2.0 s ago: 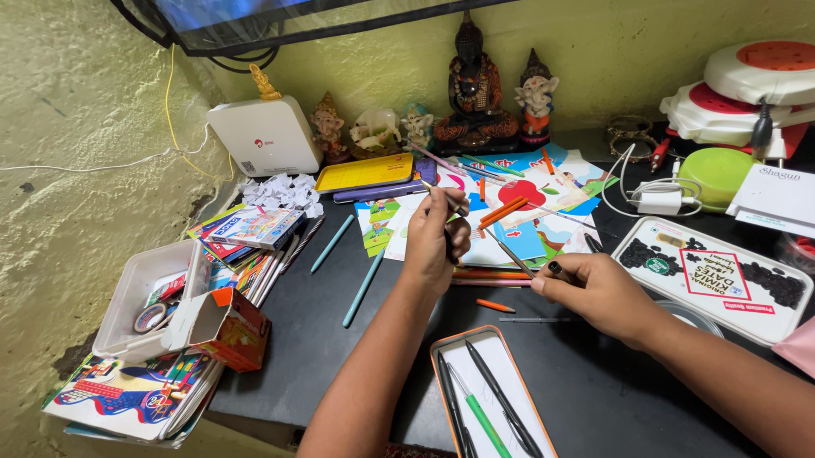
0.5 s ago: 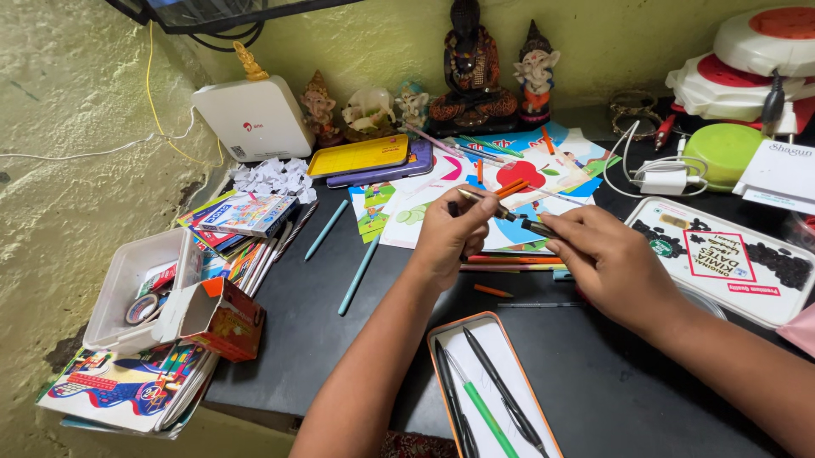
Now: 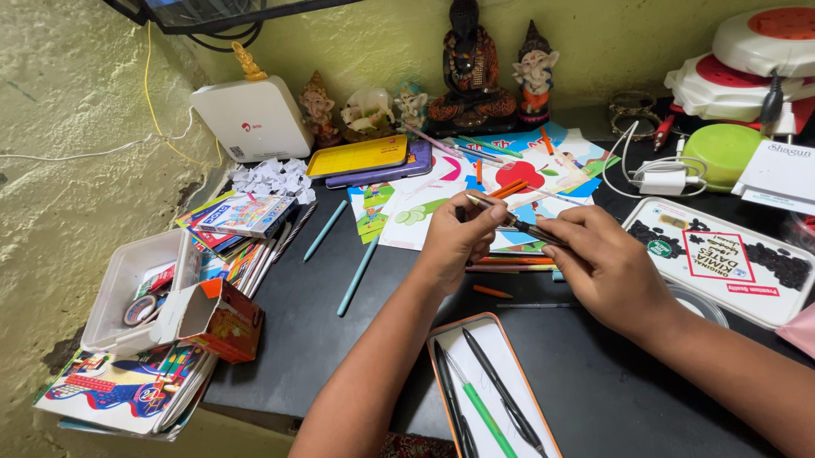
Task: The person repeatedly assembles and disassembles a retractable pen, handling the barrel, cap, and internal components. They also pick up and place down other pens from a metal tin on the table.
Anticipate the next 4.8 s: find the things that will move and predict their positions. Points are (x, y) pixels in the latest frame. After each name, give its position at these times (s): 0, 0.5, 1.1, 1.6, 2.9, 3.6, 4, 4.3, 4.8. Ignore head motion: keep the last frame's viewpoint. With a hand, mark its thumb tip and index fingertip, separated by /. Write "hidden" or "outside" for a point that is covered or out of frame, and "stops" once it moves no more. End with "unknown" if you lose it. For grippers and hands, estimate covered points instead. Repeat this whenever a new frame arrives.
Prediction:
brown pen barrel with gold tip: (492, 209) (500, 209) (500, 216) (502, 216) (513, 223) (529, 224) (531, 226) stops
metallic pen cap with clip: (545, 235) (548, 235) (559, 234) (552, 244) (563, 244) (574, 245) (575, 243) (577, 243) (579, 237)
black pen barrel: (462, 216) (465, 219) (466, 221) (456, 220) hidden (464, 219) (476, 223) (479, 227) hidden
left hand: (501, 207)/(500, 210) (510, 223)/(505, 189) (513, 227)/(494, 213) (497, 226)/(503, 206) (532, 234)/(528, 222) (503, 215)/(504, 215) (503, 215)/(498, 219) (501, 222)/(496, 220) (505, 228)/(497, 223)
right hand: (549, 251)/(543, 222) (557, 236)/(543, 224) (556, 243)/(551, 226) (558, 239)/(532, 234) (546, 255)/(535, 237) (550, 246)/(544, 233) (552, 244)/(547, 224) (556, 244)/(551, 229) (564, 245)/(555, 225)

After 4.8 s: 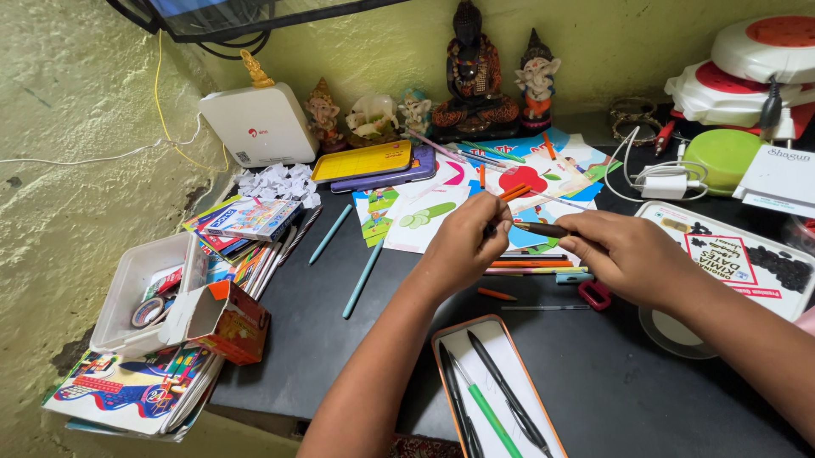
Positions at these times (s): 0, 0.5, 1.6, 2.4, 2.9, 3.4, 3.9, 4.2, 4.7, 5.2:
brown pen barrel with gold tip: (539, 229) (566, 195) (505, 217) (515, 226) (512, 223) (530, 235) (485, 346) (460, 419) (484, 441) (444, 454)
metallic pen cap with clip: (581, 237) (612, 212) (561, 225) (570, 235) (564, 231) (586, 242) (562, 346) (534, 425) (550, 416) (525, 408)
black pen barrel: hidden hidden (469, 216) (477, 224) (480, 221) (494, 238) (457, 362) (427, 438) outside outside
left hand: (507, 228)/(499, 224) (481, 198)/(478, 200) (510, 214)/(499, 225) (522, 227)/(506, 234) (521, 216)/(510, 235) (545, 242)/(528, 244) (514, 360)/(498, 336) (474, 408)/(472, 418) (515, 453)/(497, 427) (471, 457)/(439, 445)
right hand: (565, 245)/(557, 225) (587, 215)/(581, 197) (570, 234)/(568, 215) (569, 238)/(564, 228) (560, 240)/(567, 225) (593, 237)/(581, 237) (556, 364)/(548, 335) (554, 438)/(530, 430) (550, 398)/(539, 383) (540, 428)/(529, 399)

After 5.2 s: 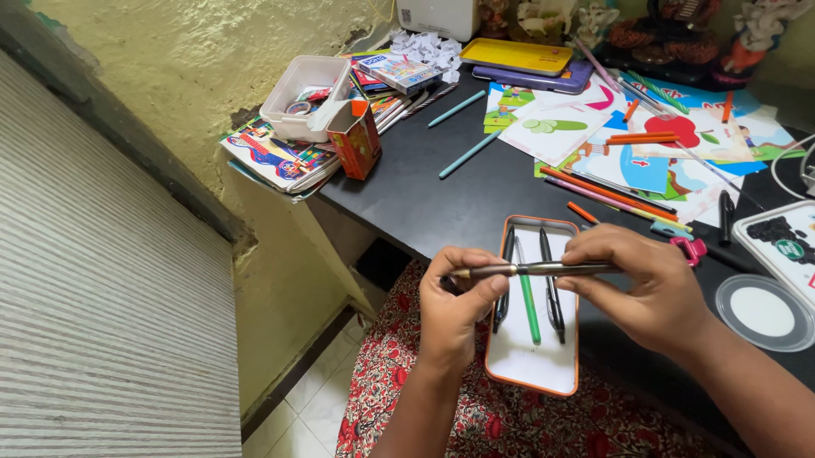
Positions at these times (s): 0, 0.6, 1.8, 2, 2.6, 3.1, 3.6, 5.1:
brown pen barrel with gold tip: (484, 271) (474, 269) (482, 286) (482, 286) (476, 282) (465, 278) (453, 274) (430, 271)
metallic pen cap with clip: (564, 268) (553, 259) (563, 263) (563, 266) (553, 264) (539, 259) (527, 263) (503, 279)
black pen barrel: (450, 285) (442, 285) (447, 300) (447, 300) (442, 297) (434, 294) (426, 293) (407, 298)
left hand: (503, 281)/(483, 265) (492, 276)/(473, 263) (500, 294)/(483, 283) (498, 292)/(482, 282) (490, 289)/(473, 280) (473, 280)/(463, 276) (460, 275)/(450, 273) (431, 278)/(422, 260)
right hand: (567, 287)/(571, 263) (611, 256)/(566, 209) (581, 269)/(570, 252) (574, 268)/(570, 267) (583, 262)/(566, 225) (590, 257)/(571, 241) (561, 274)/(557, 246) (535, 306)/(527, 266)

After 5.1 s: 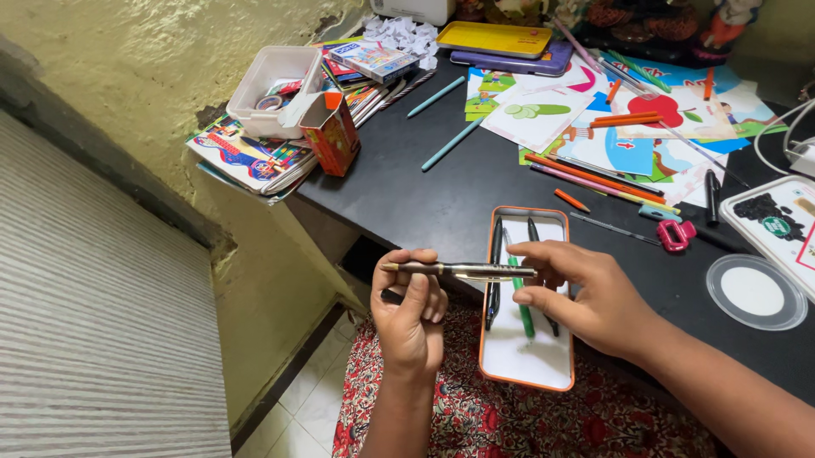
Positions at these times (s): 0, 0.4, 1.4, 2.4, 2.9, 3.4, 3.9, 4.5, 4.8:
brown pen barrel with gold tip: (415, 267) (414, 269) (427, 265) (450, 251) (454, 245) (458, 249) (466, 241) (462, 242) (473, 244)
metallic pen cap with clip: (492, 271) (491, 273) (505, 271) (525, 265) (523, 261) (531, 274) (541, 281) stops
black pen barrel: (393, 298) (392, 298) (401, 298) (415, 280) (422, 263) (426, 261) (423, 262) (426, 264) (436, 261)
left hand: (417, 274)/(407, 257) (414, 273)/(406, 258) (431, 272)/(419, 252) (455, 258)/(448, 237) (459, 247)/(463, 229) (457, 245)/(470, 222) (453, 242)/(464, 217) (451, 243)/(461, 226) (457, 237)/(472, 231)
right hand: (525, 296)/(515, 255) (532, 285)/(530, 264) (522, 287)/(540, 268) (541, 281)/(543, 275) (547, 263)/(550, 284) (549, 260)/(546, 301) (551, 265)/(544, 307) (553, 269)/(540, 317) (561, 276)/(521, 318)

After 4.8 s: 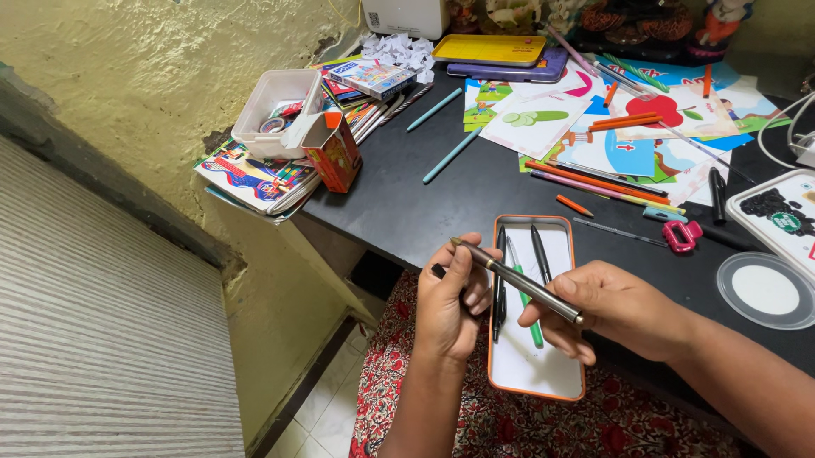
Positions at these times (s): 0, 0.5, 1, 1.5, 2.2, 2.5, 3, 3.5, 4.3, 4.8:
brown pen barrel with gold tip: (475, 253) (481, 267) (481, 276) (489, 265) (490, 261) (484, 262) (491, 259) (499, 247) (464, 238) (553, 121)
metallic pen cap with clip: (540, 294) (543, 312) (543, 295) (554, 290) (551, 286) (542, 288) (538, 286) (545, 280) (574, 245) (551, 187)
black pen barrel: (439, 272) (442, 282) (442, 296) (440, 284) (445, 280) (447, 277) (444, 277) (461, 273) (449, 270) (526, 116)
black pen grip section: (727, 238) (727, 238) (727, 238) (727, 238) (727, 238) (727, 238) (727, 238) (727, 238) (727, 238) (683, 188)
left hand: (459, 248)/(474, 240) (474, 261)/(481, 254) (484, 272)/(470, 278) (495, 277)/(490, 250) (498, 271)/(495, 242) (504, 261)/(487, 249) (500, 273)/(495, 249) (490, 274)/(489, 207) (461, 230)/(470, 238) (566, 116)/(557, 131)
right hand: (564, 282)/(526, 326) (549, 300)/(508, 304) (533, 306)/(512, 277) (544, 295)/(519, 276) (546, 289)/(521, 272) (541, 297)/(521, 276) (541, 292)/(523, 274) (543, 285)/(527, 273) (577, 256)/(553, 244) (654, 176)/(649, 166)

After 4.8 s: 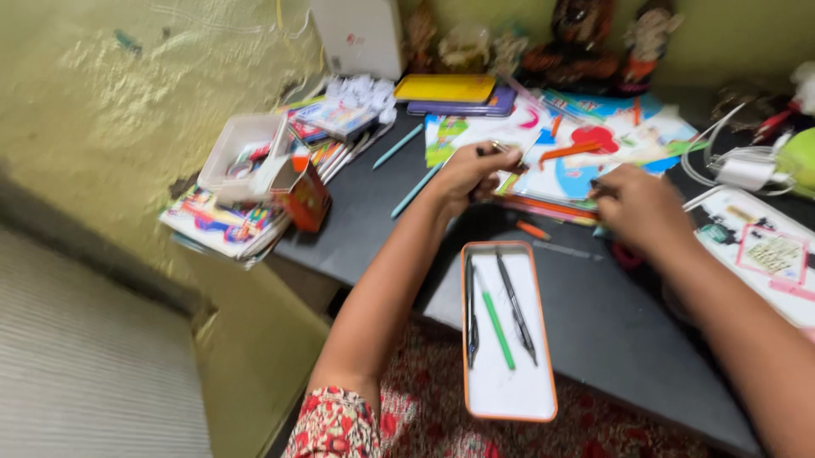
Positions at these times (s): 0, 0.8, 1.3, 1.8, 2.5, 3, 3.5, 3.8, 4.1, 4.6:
brown pen barrel with gold tip: (507, 158) (474, 153) (469, 154) (472, 156) (473, 147) (476, 154) (479, 157) (477, 154) (483, 158) (483, 160)
metallic pen cap with clip: (518, 235) (503, 187) stops
black pen barrel: (483, 154) (449, 160) (445, 161) (448, 161) (450, 162) (454, 165) stops
black pen grip section: (624, 214) (583, 168) (578, 162) (578, 164) (538, 176) (536, 181) (522, 185) (521, 187) (519, 188) (525, 184)
silver pen refill: hidden hidden (528, 160) (530, 164) (506, 169) (508, 174) stops
left hand: (518, 153)/(512, 166) (480, 157)/(477, 149) (475, 154)/(473, 147) (479, 156)/(478, 140) (486, 156)/(483, 149) (487, 167)/(489, 156) (490, 167)/(492, 159) (487, 159)/(486, 160) (493, 166)/(493, 164) (494, 167)/(493, 163)
right hand: (600, 202)/(594, 193) (564, 188)/(575, 181) (565, 178)/(578, 167) (567, 180)/(583, 174) (520, 185)/(536, 190) (522, 186)/(541, 192) (535, 191)/(537, 187) stops

